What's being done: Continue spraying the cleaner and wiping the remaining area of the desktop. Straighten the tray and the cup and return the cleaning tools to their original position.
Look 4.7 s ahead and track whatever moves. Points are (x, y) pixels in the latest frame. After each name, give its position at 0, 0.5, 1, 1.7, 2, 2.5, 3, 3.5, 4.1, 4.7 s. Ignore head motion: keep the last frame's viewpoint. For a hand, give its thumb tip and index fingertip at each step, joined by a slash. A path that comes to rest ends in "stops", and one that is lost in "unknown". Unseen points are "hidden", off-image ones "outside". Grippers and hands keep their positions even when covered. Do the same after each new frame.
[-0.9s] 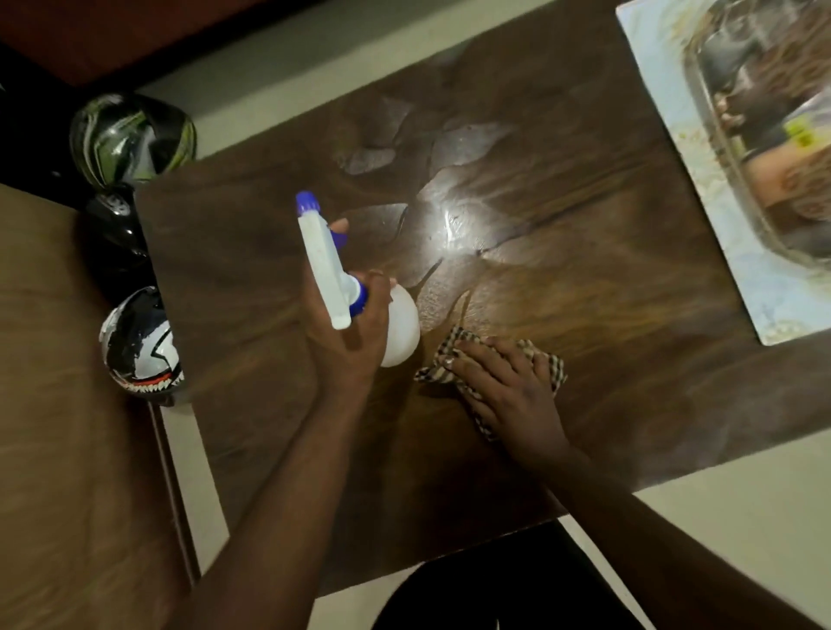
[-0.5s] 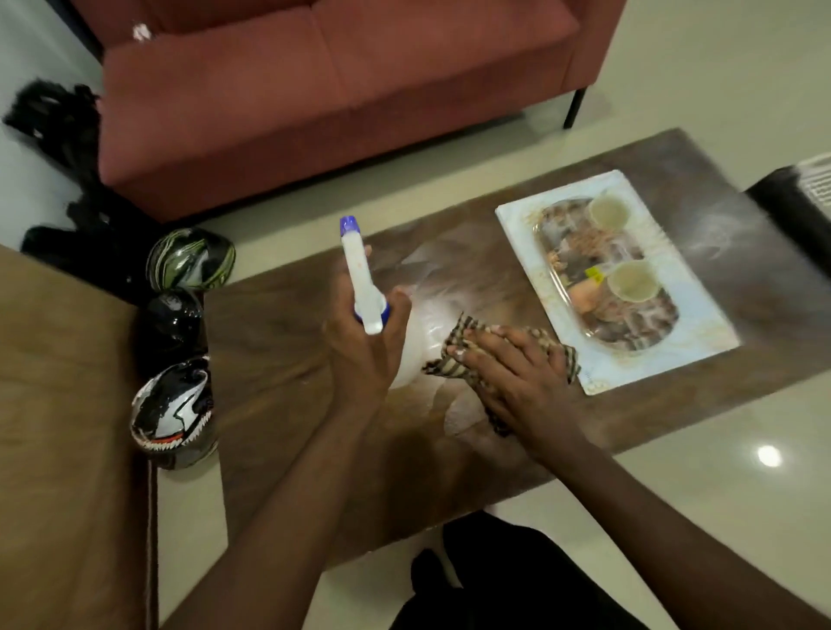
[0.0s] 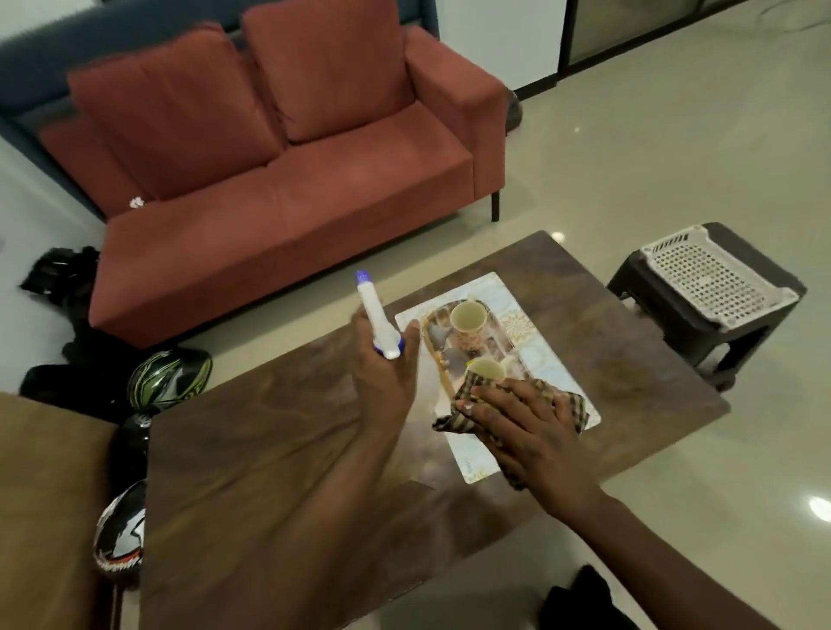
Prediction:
white spray bottle with blue nozzle: (392, 348) (582, 289) (599, 301) (606, 319) stops
checkered cloth: (512, 416) (657, 378) (646, 372) (645, 382) stops
pale blue floral placemat: (493, 370) (493, 370) (493, 370) (493, 370) (493, 370) (493, 370) (495, 369) (441, 392) (400, 416) (399, 414)
printed oval tray: (473, 357) (473, 357) (473, 357) (473, 357) (473, 357) (473, 357) (483, 366) (431, 391) (398, 418) (398, 418)
cream mug: (467, 320) (467, 320) (467, 320) (467, 320) (467, 320) (467, 320) (473, 317) (396, 352) (351, 410) (350, 409)
cream mug: (486, 373) (486, 373) (486, 373) (486, 373) (486, 373) (486, 373) (493, 380) (453, 393) (425, 398) (423, 396)
left hand: (411, 327)/(379, 311) (644, 237)/(588, 223) (635, 260)/(595, 249) (623, 304)/(585, 280) (546, 312)/(520, 297) (448, 379)/(432, 376) (430, 366)/(430, 367) (392, 432)/(397, 430) (405, 474)/(409, 478) (401, 472)/(412, 481)
right hand: (484, 435)/(468, 407) (679, 366)/(657, 340) (656, 335)/(639, 334) (632, 365)/(619, 354) (568, 346)/(559, 333) (511, 368)/(508, 357) (522, 397)/(538, 387) (483, 379)/(475, 370) (437, 365)/(420, 362) (427, 364)/(420, 363)

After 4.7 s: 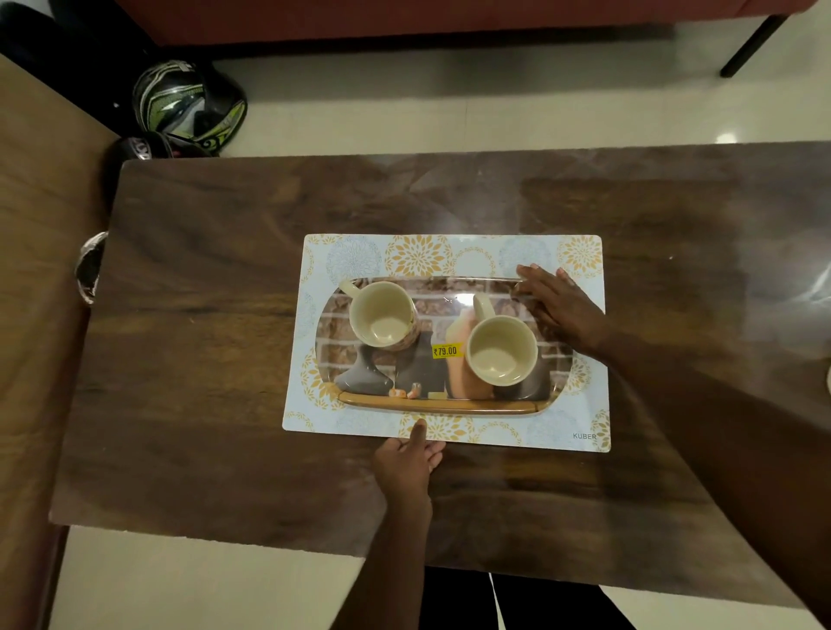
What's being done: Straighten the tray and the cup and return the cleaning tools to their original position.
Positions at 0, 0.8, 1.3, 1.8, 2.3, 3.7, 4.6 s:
cream mug: (383, 316) (379, 308) (377, 329) (371, 328) (371, 328) hidden hidden
cream mug: (501, 349) (491, 347) (500, 329) (501, 325) (501, 325) hidden hidden
left hand: (416, 420)/(425, 441) (423, 336)/(401, 280) (399, 370)/(411, 307) (417, 346)/(404, 294) (458, 305)/(442, 262) outside outside
right hand: (532, 298)/(518, 283) (473, 388)/(476, 320) (474, 354)/(486, 294) (466, 347)/(469, 301) (493, 344)/(510, 296) outside outside

